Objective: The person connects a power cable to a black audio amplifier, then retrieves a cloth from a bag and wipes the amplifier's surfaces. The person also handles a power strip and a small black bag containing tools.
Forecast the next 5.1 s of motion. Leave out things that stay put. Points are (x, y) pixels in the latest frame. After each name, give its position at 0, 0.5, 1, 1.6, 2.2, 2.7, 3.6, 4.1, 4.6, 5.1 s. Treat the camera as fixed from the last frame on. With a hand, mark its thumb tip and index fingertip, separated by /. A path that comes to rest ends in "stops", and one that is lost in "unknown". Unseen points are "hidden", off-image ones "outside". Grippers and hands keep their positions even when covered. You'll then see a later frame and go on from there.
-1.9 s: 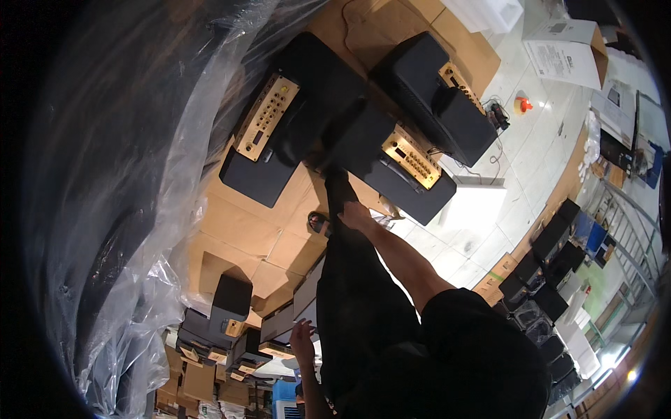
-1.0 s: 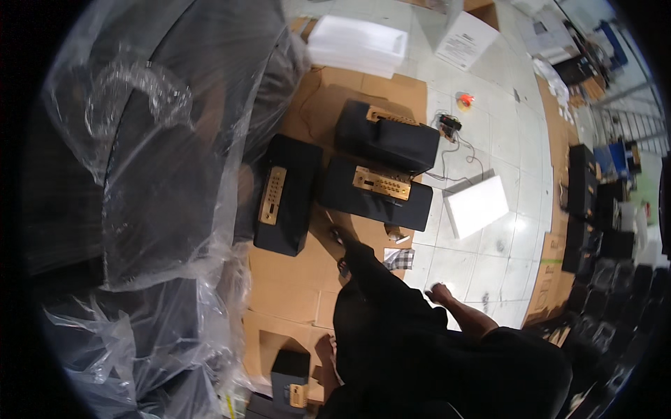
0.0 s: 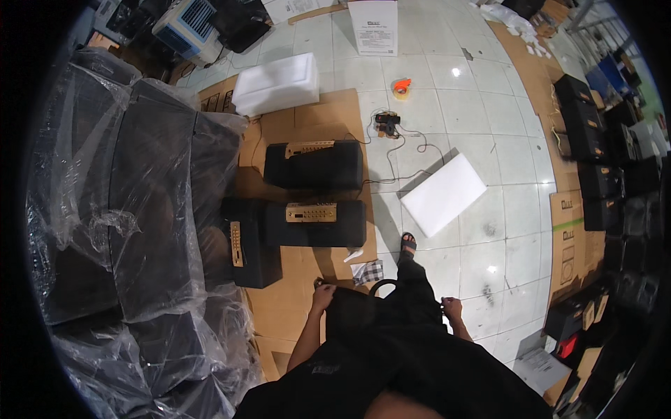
left hand: (334, 286)/(333, 288) (359, 257)/(355, 258) (363, 225)/(365, 233) (362, 230)/(365, 234) (422, 211)/(422, 218) (428, 198)/(425, 214) (410, 217)/(413, 232) (408, 220)/(411, 234) stops
right hand: (443, 297)/(442, 301) (465, 289)/(464, 295) (483, 212)/(482, 217) (467, 152)/(468, 160) (448, 121)/(449, 120) (444, 141)/(450, 139) (368, 184)/(369, 185) (342, 184)/(346, 182) (343, 192)/(351, 190) (342, 190)/(348, 189)

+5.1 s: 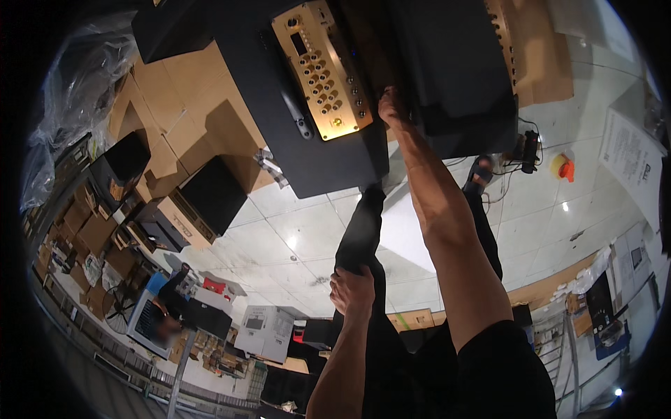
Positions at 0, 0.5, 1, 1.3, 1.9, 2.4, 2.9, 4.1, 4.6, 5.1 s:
left hand: (363, 266)/(343, 274) (364, 267)/(345, 274) (364, 268)/(345, 276) (368, 268)/(345, 274) (368, 268)/(349, 277) (367, 268)/(347, 276) (311, 159)/(289, 162) (294, 128)/(271, 145) unknown
right hand: (398, 83)/(403, 96) (397, 81)/(406, 93) (384, 137)/(392, 141) (404, 141)/(406, 141) (399, 135)/(400, 133) (392, 122)/(394, 117) (392, 127)/(392, 128) (390, 119)/(397, 110) (388, 124)/(391, 117) (378, 126)/(381, 124)

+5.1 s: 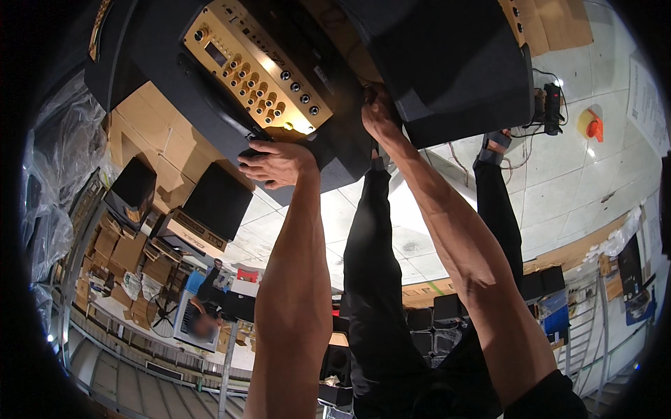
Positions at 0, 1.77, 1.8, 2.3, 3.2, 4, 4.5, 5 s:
black power cable: (524, 135) (407, 144) (406, 143) (401, 139) (387, 116) (387, 118) (391, 121) (401, 174)
right hand: (356, 107)/(359, 104) (341, 74)/(342, 75) (342, 73)/(343, 74) (335, 75)/(337, 76) (330, 84)/(331, 73) (335, 70)/(334, 74) (343, 75)/(345, 69) (405, 219)/(405, 222)

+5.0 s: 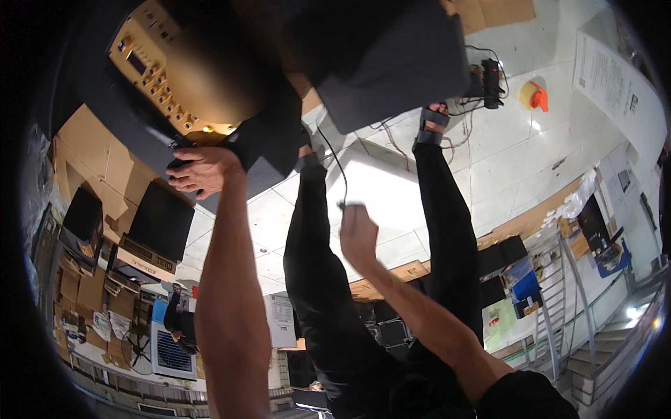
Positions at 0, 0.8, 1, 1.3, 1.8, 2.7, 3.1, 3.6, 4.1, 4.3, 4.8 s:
black power cable: (338, 162) (475, 218) (475, 305) (488, 218) (513, 151) (459, 115) (475, 36) (492, 55) (489, 48) (485, 49) (492, 59)
left hand: (177, 150)/(169, 173) (434, 236)/(423, 233) (477, 233)/(465, 223) (475, 257)/(467, 251) (512, 241)/(505, 238) (492, 152)/(493, 161) (489, 82)/(479, 75) (489, 90)/(481, 83) (488, 89)/(483, 85) (488, 93)/(480, 87) (483, 94)/(477, 88)
right hand: (345, 210)/(346, 213) outside (457, 413)/(443, 412) (497, 194)/(483, 201) (499, 132)/(489, 137) (478, 96)/(480, 97) (477, 98)/(473, 101) (486, 101)/(481, 101) (478, 106)/(475, 106) (472, 109)/(470, 110) (477, 111)/(473, 112)

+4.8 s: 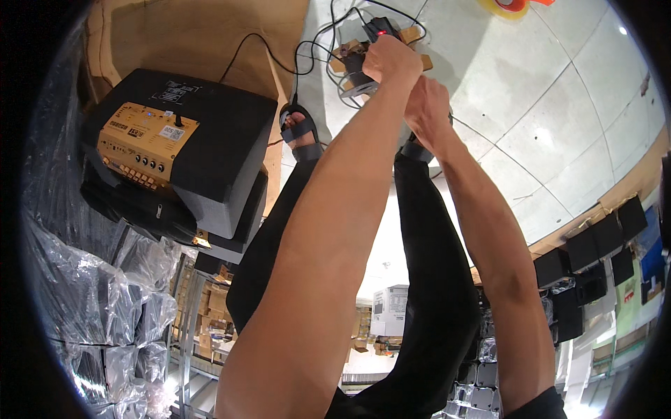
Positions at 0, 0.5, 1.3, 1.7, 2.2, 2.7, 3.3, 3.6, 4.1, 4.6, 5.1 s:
black power cable: (372, 4) (370, 137) hidden hidden hidden hidden hidden hidden hidden hidden hidden
left hand: (408, 57)/(395, 55) (348, 73)/(330, 79) unknown
right hand: (408, 91)/(407, 94) (466, 184)/(459, 202) unknown

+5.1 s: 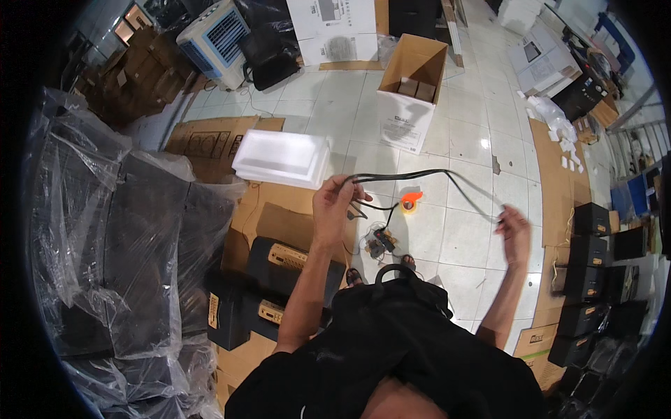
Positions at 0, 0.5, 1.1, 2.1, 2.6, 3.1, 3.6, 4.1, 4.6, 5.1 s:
black power cable: (404, 176) (394, 160) (344, 144) (369, 223) (382, 238) (400, 254) (385, 226) (366, 227) (383, 230) (481, 229)
left hand: (354, 184)/(358, 183) (358, 164)/(356, 170) (315, 134)/(321, 151) (371, 244)/(367, 230) (382, 270)/(381, 262) (388, 258)/(389, 237) (398, 218)/(404, 230) (371, 204)/(371, 214) (399, 226)/(406, 243) (468, 252)/(458, 255)
right hand: (507, 212)/(502, 207) (455, 217)/(450, 215) (356, 223)/(359, 215) (382, 198)/(362, 224) (375, 241)/(371, 241) (407, 262)/(406, 267) (391, 248)/(395, 239) (377, 262)/(383, 246) (389, 269)/(392, 266) (479, 216)/(481, 225)

